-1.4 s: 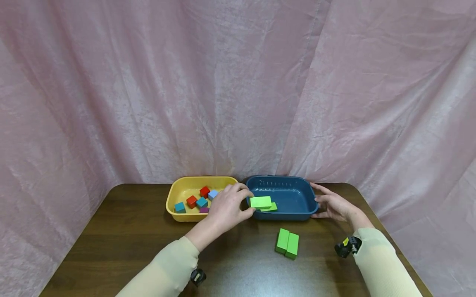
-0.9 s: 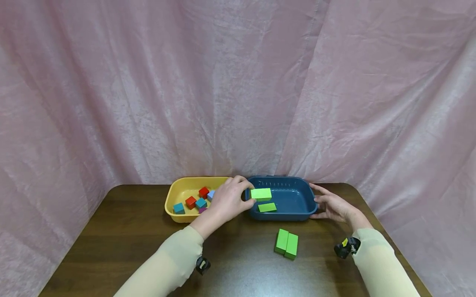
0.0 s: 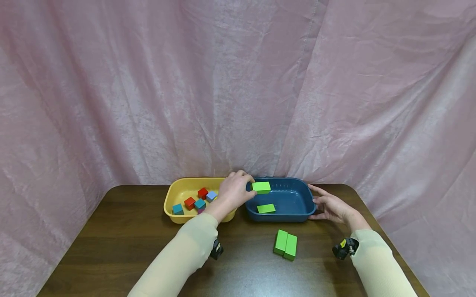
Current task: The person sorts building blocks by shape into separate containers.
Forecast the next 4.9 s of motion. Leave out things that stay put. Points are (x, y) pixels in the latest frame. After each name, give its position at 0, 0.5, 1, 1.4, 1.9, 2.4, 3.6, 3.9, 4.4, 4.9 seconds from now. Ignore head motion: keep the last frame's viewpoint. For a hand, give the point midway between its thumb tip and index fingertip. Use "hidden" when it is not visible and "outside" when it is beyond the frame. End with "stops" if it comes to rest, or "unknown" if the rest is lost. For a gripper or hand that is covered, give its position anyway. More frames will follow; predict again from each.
green rectangular block: (261, 187) (262, 191) (258, 201) stops
left hand: (253, 188) (255, 190) (256, 187) (256, 184) (259, 185) (268, 189) (283, 234) (279, 239) stops

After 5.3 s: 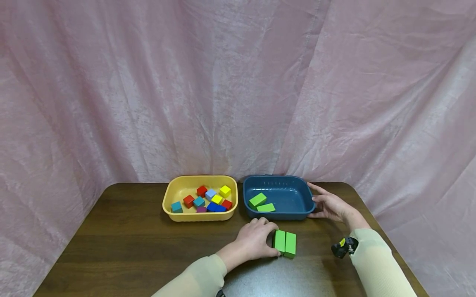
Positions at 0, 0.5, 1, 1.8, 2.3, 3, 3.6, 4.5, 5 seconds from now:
green rectangular block: (280, 242) (281, 245) (286, 242) (284, 220) (278, 210) (274, 196) (268, 188) (259, 182) (256, 185)
left hand: (277, 242) (278, 245) (283, 240) (281, 220) (276, 210) (271, 197) (264, 188) (256, 182) (254, 184)

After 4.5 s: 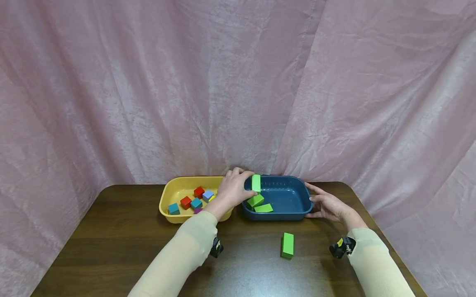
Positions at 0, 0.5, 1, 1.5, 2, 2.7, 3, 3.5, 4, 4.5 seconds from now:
green rectangular block: (256, 183) (254, 186) (248, 190) (251, 192) stops
left hand: (253, 183) (251, 185) (249, 183) (250, 182) (254, 181) (264, 185) (270, 190) (281, 204) (286, 214) (288, 227)

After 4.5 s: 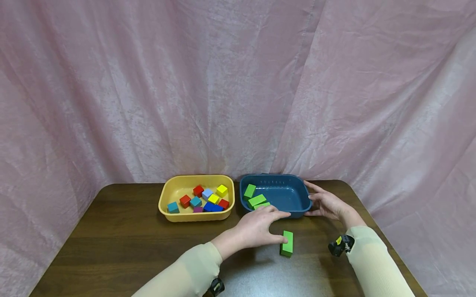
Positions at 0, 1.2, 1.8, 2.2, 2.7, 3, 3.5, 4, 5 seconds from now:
green rectangular block: (287, 243) (287, 243) (288, 243) (288, 243) (288, 244) (288, 244) (291, 243) (293, 235) (285, 218)
left hand: (287, 227) (283, 240) (284, 240) (285, 240) (284, 242) (284, 244) (288, 243) (290, 234) (283, 217)

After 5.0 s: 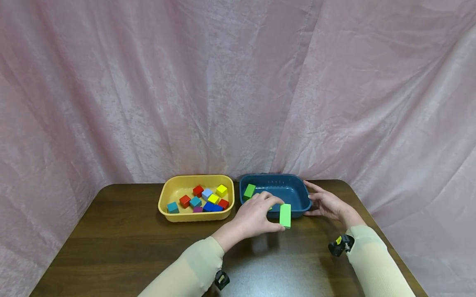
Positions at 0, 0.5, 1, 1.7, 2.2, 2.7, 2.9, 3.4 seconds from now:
green rectangular block: (285, 216) (282, 208) (274, 195) (270, 186) (270, 187) (270, 191) stops
left hand: (283, 215) (278, 207) (271, 194) (267, 185) stops

